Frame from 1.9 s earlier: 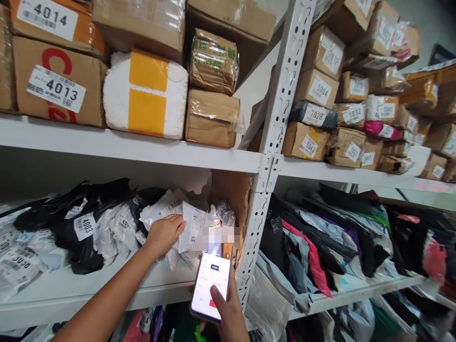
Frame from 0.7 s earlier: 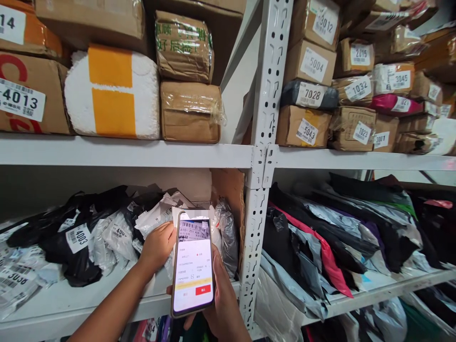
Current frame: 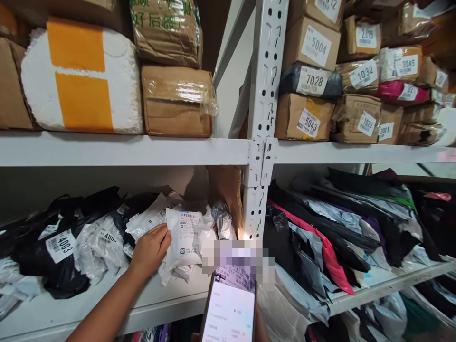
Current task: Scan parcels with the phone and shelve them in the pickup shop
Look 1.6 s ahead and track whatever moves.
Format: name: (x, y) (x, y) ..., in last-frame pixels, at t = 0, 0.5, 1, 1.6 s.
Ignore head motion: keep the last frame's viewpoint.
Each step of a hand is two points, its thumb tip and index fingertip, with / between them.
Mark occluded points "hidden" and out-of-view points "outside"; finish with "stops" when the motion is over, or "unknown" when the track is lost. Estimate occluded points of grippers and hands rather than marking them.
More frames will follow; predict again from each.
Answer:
white plastic mailer: (182, 242) (188, 245) (187, 254) (187, 254)
white plastic mailer: (207, 234) (207, 234) (207, 241) (191, 236)
left hand: (171, 231)/(173, 235) (191, 226)/(191, 218) (203, 224)/(201, 225) (189, 217)/(192, 221)

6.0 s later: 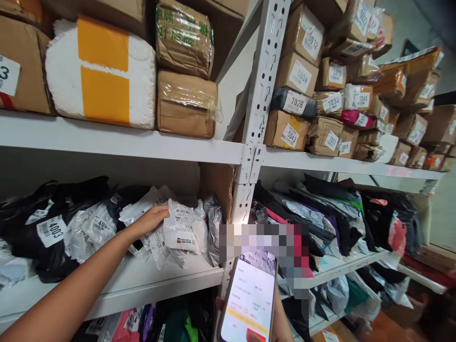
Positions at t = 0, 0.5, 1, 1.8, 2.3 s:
smartphone: hidden hidden hidden (217, 250) (225, 273)
white plastic mailer: (182, 229) (183, 241) (174, 248) stops
white mailer with red-marked label: (201, 228) (201, 228) (200, 231) (194, 223) (191, 226)
left hand: (172, 213)/(173, 218) (196, 215)/(194, 204) (208, 217)/(198, 212) (188, 216)/(190, 222) (180, 218)/(182, 230)

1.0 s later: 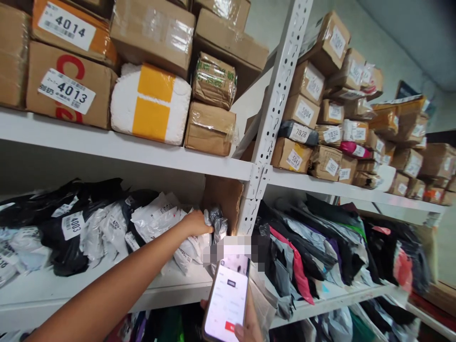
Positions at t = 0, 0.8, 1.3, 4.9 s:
smartphone: hidden (219, 261) (227, 284) hidden
white mailer with red-marked label: (203, 240) (199, 231) (196, 233) (194, 258)
left hand: (211, 227)/(202, 221) (193, 223)/(194, 230) (187, 224)/(186, 237) (199, 229)/(200, 228)

